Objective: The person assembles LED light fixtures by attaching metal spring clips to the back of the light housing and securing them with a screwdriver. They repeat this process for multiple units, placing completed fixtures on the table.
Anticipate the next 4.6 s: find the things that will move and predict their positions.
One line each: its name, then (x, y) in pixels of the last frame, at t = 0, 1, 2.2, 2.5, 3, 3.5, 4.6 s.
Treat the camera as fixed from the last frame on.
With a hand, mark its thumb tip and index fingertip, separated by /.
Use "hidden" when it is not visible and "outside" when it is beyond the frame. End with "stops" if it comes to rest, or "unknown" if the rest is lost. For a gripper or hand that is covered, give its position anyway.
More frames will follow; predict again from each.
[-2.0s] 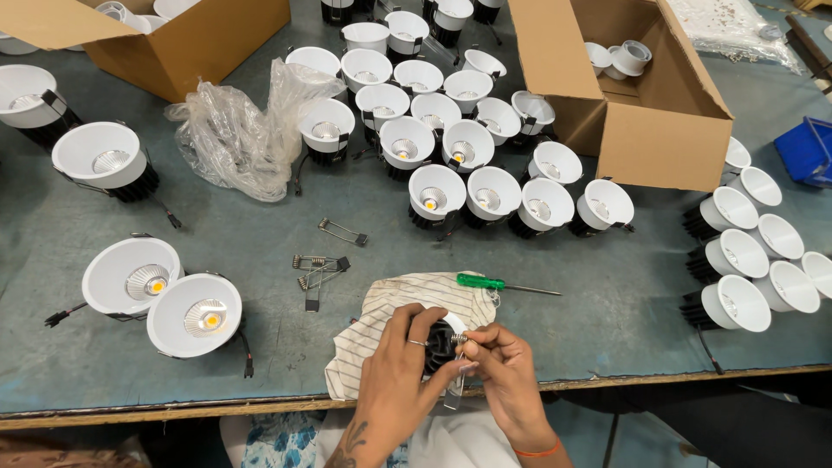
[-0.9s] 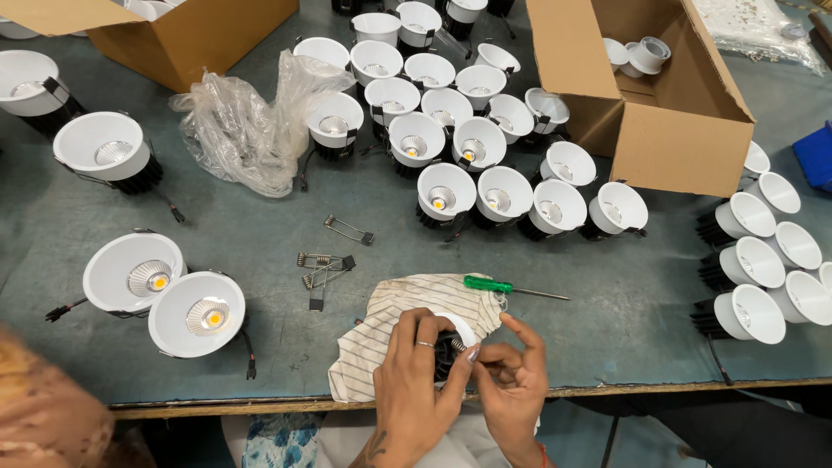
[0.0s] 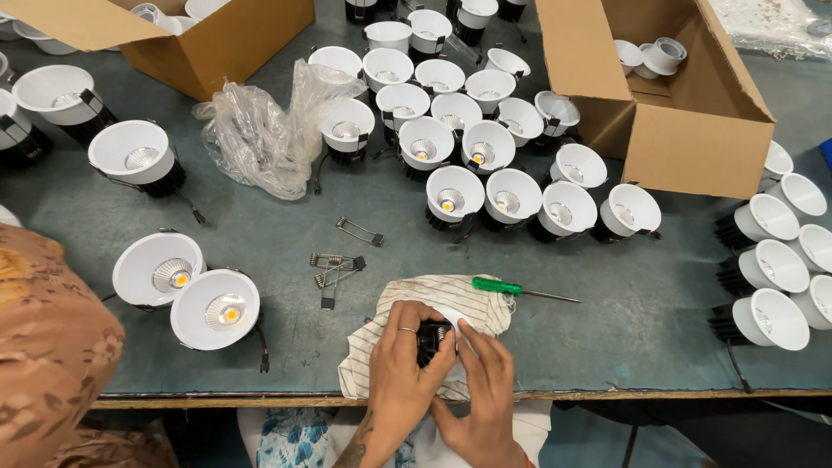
white LED downlight with black heatsink: (437, 341) (434, 356) (414, 357) (418, 357) (412, 358) (416, 359) (448, 344)
metal spring clip: (445, 337) (451, 365) (424, 363) (426, 365) (431, 361) (427, 367) (462, 356)
left hand: (451, 336)/(433, 319) (439, 350)/(435, 335) (403, 357)/(416, 328) (415, 357)/(425, 331) (414, 354)/(418, 339) (412, 350)/(420, 340) (485, 357)/(461, 327)
right hand: (431, 393)/(460, 334) (446, 379)/(470, 376) (426, 369)/(434, 362) (429, 372)/(441, 373) (424, 373)/(437, 358) (430, 366)/(453, 365) (477, 367)/(481, 354)

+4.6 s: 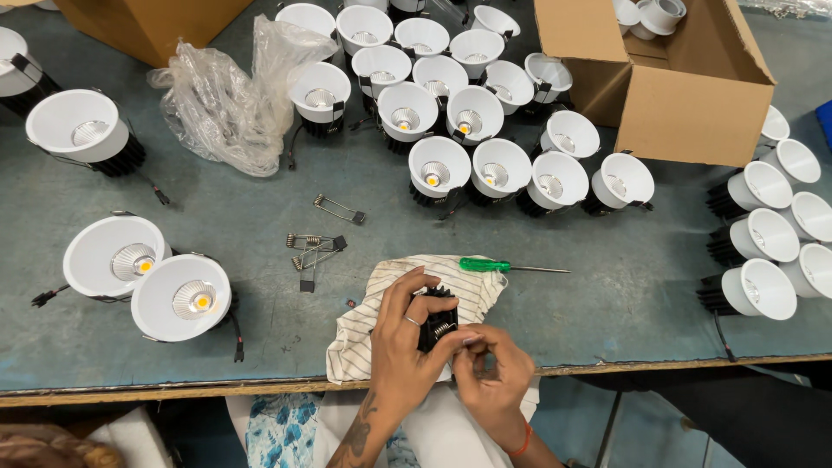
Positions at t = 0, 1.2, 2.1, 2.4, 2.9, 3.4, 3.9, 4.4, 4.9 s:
white LED downlight with black heatsink: (433, 321) (405, 364) stops
green-handled screwdriver: (507, 266) (507, 266) (507, 266) (507, 266) (507, 266) (502, 264) (626, 259) (573, 348) (520, 440)
metal spring clip: (447, 333) (414, 391) stops
left hand: (471, 334)/(446, 304) (432, 414)/(436, 359) (412, 384)/(431, 362) (423, 404)/(431, 365) (431, 404)/(432, 368) (433, 396)/(431, 363) stops
right hand: (463, 344)/(467, 331) (458, 328)/(458, 312) (425, 400)/(431, 406) (428, 399)/(433, 406) (464, 381)/(459, 383) (469, 266)/(470, 249) (625, 270)/(615, 253) outside outside

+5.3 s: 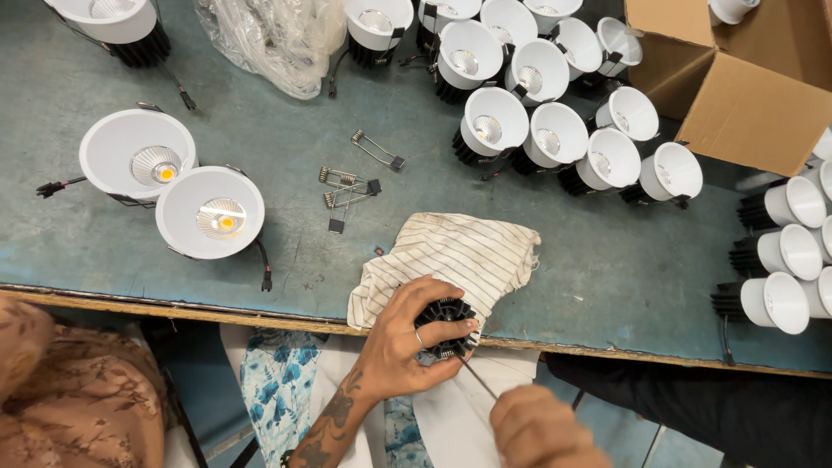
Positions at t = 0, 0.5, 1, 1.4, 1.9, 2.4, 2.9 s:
white LED downlight with black heatsink: (446, 325) (449, 325) (445, 319) (434, 321) (366, 221) (281, 95) (270, 124)
green-handled screwdriver: (507, 406) (543, 345) (663, 360) (497, 259) (496, 272) (485, 270) (495, 274)
left hand: (464, 358)/(469, 327) (463, 358)/(472, 324) (463, 356)/(468, 315) (464, 366)/(437, 284) (320, 215)/(374, 202) (240, 112)/(296, 72) (281, 168)/(358, 153)
right hand: outside/(525, 460) (595, 369)/(536, 354) (717, 384)/(619, 358) (483, 253)/(491, 239) (476, 262)/(483, 245) (473, 264)/(482, 247) (489, 266)/(501, 249)

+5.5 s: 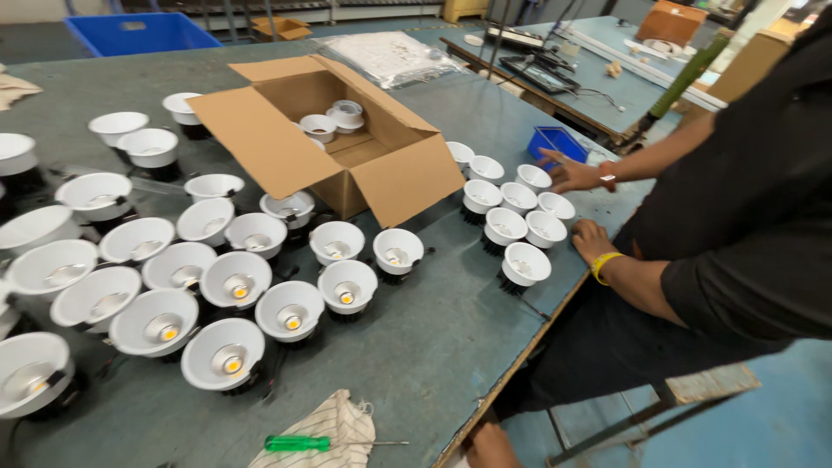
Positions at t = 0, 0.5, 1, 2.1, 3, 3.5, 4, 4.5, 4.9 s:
white LED downlight with black heatsink: (523, 268) (523, 268) (505, 300) outside outside outside outside stops
right hand: (463, 436)/(455, 404) (493, 354)/(500, 338) (511, 303)/(513, 298) outside/(282, 456) (300, 444)/(285, 422) (299, 446)/(286, 429) (295, 447)/(281, 425) stops

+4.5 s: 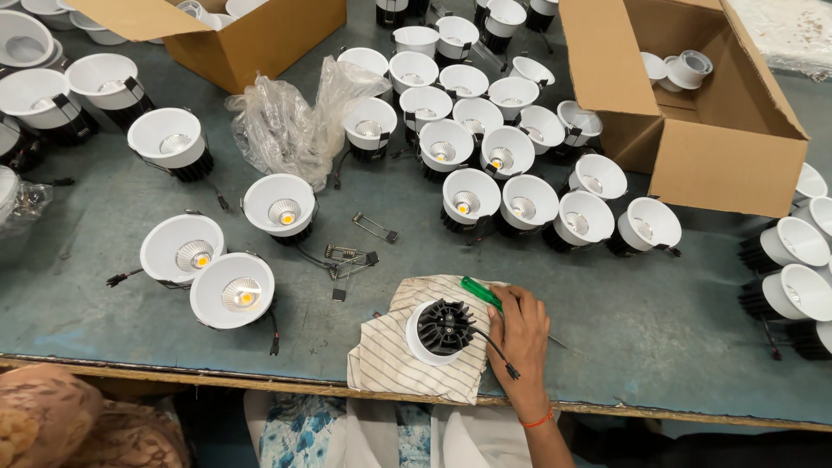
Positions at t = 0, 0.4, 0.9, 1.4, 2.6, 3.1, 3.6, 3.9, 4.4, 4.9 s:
metal spring clip: (342, 279) (342, 279) hidden hidden (336, 295) (465, 414) (460, 427) (466, 435) (451, 425) (457, 430)
left hand: (424, 366)/(408, 329) (421, 331)/(409, 298) (378, 278)/(375, 259) (359, 271)/(356, 260) (332, 303)/(334, 282) (452, 443)/(464, 429) (457, 438)/(458, 409) (456, 442)/(453, 418) (456, 444)/(452, 416) (456, 440)/(446, 413)
right hand: (493, 309)/(492, 286) (493, 309)/(493, 286) (488, 309)/(487, 286) (482, 306)/(484, 285) (512, 306)/(511, 296) (471, 410)/(460, 404) (466, 425)/(459, 415) (478, 413)/(468, 411) (457, 430)/(455, 427) (466, 429)/(460, 419)

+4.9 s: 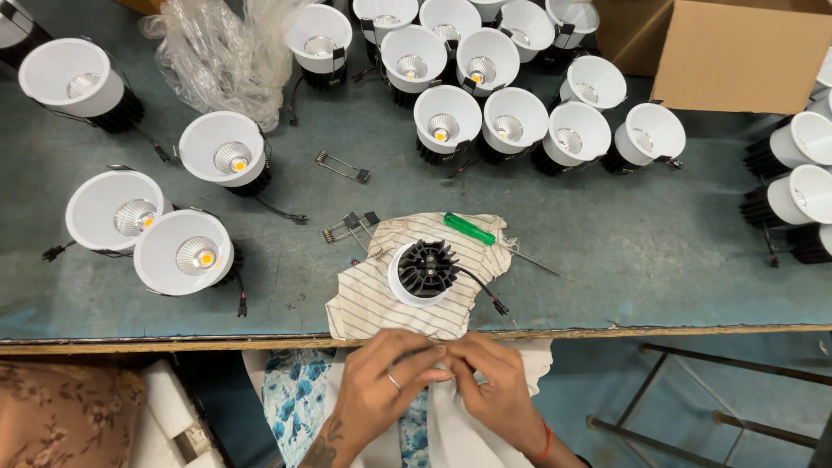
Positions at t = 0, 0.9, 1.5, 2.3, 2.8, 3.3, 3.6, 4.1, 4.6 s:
white LED downlight with black heatsink: (424, 270) (424, 270) (424, 270) (424, 270) (424, 270) (446, 304) (436, 300) (428, 291) (431, 286)
metal spring clip: (445, 361) (484, 344) (461, 369) (473, 367) (494, 350) (493, 353) (471, 322) (458, 315) (461, 303)
left hand: (442, 372)/(431, 347) (430, 355)/(423, 343) (446, 366)/(444, 343) (454, 364)/(455, 360) (429, 307)/(485, 265) (470, 326)/(453, 241) (467, 338)/(446, 260) (464, 322)/(426, 261) (478, 310)/(430, 258)
right hand: (453, 359)/(447, 350) (490, 337)/(479, 329) (466, 353)/(461, 349) (470, 362)/(468, 344) (497, 338)/(493, 324) (494, 337)/(490, 323) (473, 305)/(471, 290) (468, 300)/(468, 287) (470, 292)/(471, 282)

